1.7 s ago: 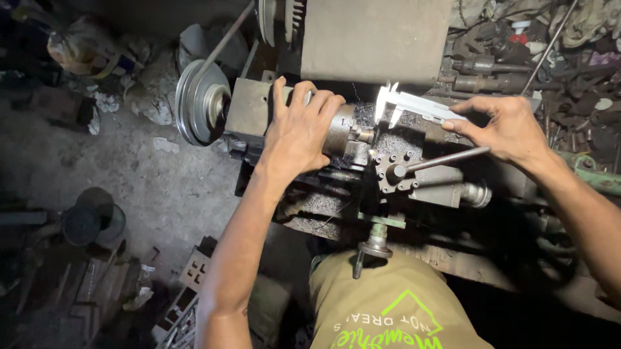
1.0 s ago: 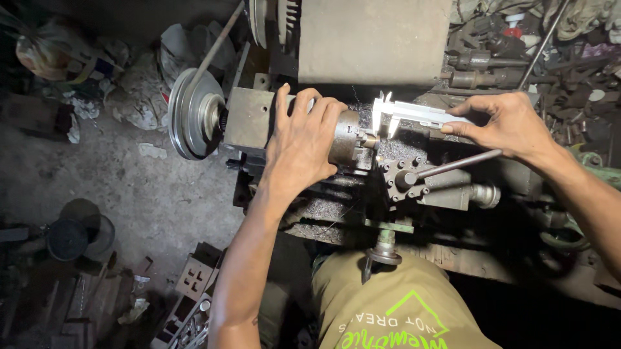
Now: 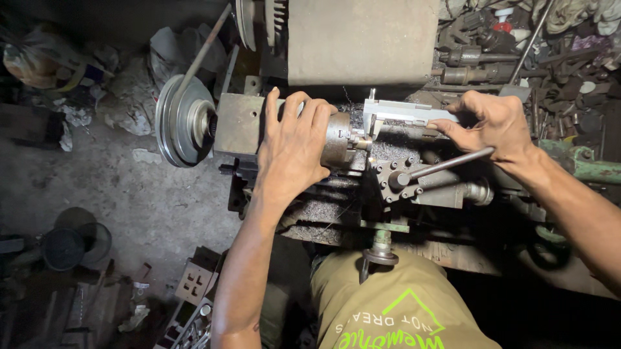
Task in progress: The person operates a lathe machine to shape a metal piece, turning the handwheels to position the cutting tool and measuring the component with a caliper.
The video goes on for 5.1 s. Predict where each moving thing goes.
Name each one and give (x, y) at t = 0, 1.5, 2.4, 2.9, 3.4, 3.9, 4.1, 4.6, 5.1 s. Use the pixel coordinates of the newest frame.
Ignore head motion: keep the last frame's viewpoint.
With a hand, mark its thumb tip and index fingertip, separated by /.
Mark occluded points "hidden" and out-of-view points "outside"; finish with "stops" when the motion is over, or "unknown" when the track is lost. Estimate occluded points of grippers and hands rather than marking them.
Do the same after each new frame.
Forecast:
silver vernier caliper: (408, 112) (457, 76) (424, 95) (419, 114) (414, 120) stops
round steel lathe chuck: (332, 141) (326, 145) (338, 152) (335, 150) (333, 148) stops
left hand: (324, 171)/(330, 110) (327, 181)/(336, 104) (336, 184)/(345, 122) (329, 149)/(343, 119) (326, 172)/(342, 116) (325, 162)/(343, 115) (325, 158)/(343, 115) (326, 152)/(341, 113) (328, 168)/(342, 114)
right hand: (436, 125)/(457, 111) (469, 103)/(487, 98) (463, 118)/(464, 99) (458, 132)/(463, 113) (450, 134)/(453, 115) (446, 134)/(453, 116) (441, 132)/(458, 121) (437, 133)/(468, 126) (437, 132)/(470, 128)

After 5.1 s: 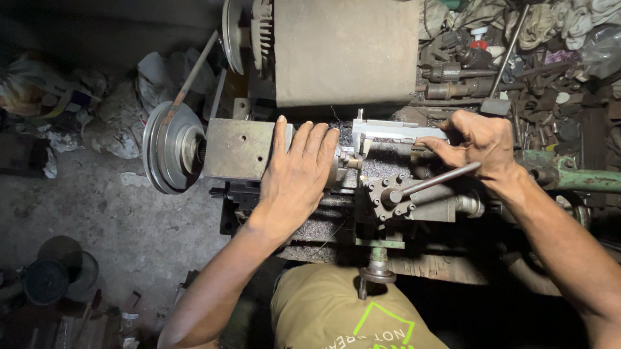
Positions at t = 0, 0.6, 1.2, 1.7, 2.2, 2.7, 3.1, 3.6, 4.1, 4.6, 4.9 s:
silver vernier caliper: (398, 132) (418, 113) (400, 125) (401, 132) (401, 134) (402, 134) (402, 136) (401, 136) (404, 131) (527, 90) outside
round steel lathe chuck: (323, 157) (320, 157) (322, 155) (323, 149) (323, 145) (326, 144) (325, 147) (324, 148) (323, 150) (316, 176) (320, 187)
left hand: (318, 181)/(330, 127) (321, 169)/(332, 137) (326, 172)/(337, 129) (328, 170)/(338, 132) (329, 168)/(337, 131) (328, 170)/(338, 131) (329, 170)/(339, 131) (328, 171)/(339, 133) (329, 171)/(339, 133) (324, 175)/(334, 136) (323, 198)/(335, 143)
right hand: (423, 141)/(455, 136) (429, 137)/(455, 125) (439, 139)/(442, 124) (434, 146)/(440, 130) (428, 145)/(460, 139) (426, 144)/(465, 138) (425, 145)/(466, 142) (424, 146)/(463, 141) (431, 144)/(462, 139) (547, 139)/(553, 150) outside/(611, 215)

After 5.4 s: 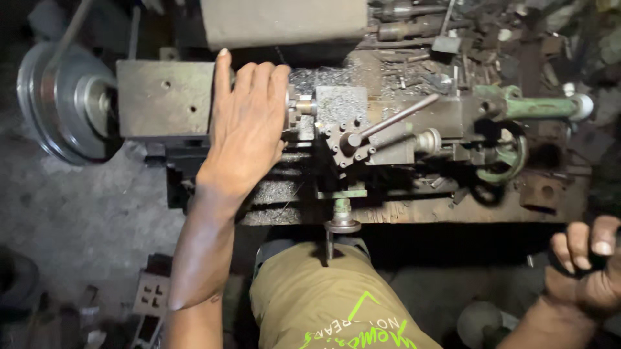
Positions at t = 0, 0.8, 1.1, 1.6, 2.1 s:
silver vernier caliper: (562, 144) (525, 205) (454, 165) (447, 131) (283, 116)
round steel lathe chuck: (260, 104) (259, 203) (259, 203) (259, 203) hidden
left hand: (277, 134)/(285, 67) (250, 305)/(255, 305) (286, 314)/(291, 316) (276, 252)/(281, 255) (205, 268)/(213, 260)
right hand: outside/(602, 269) (538, 222)/(497, 243) (485, 177)/(455, 222) (461, 153)/(429, 172) (300, 134)/(293, 145)

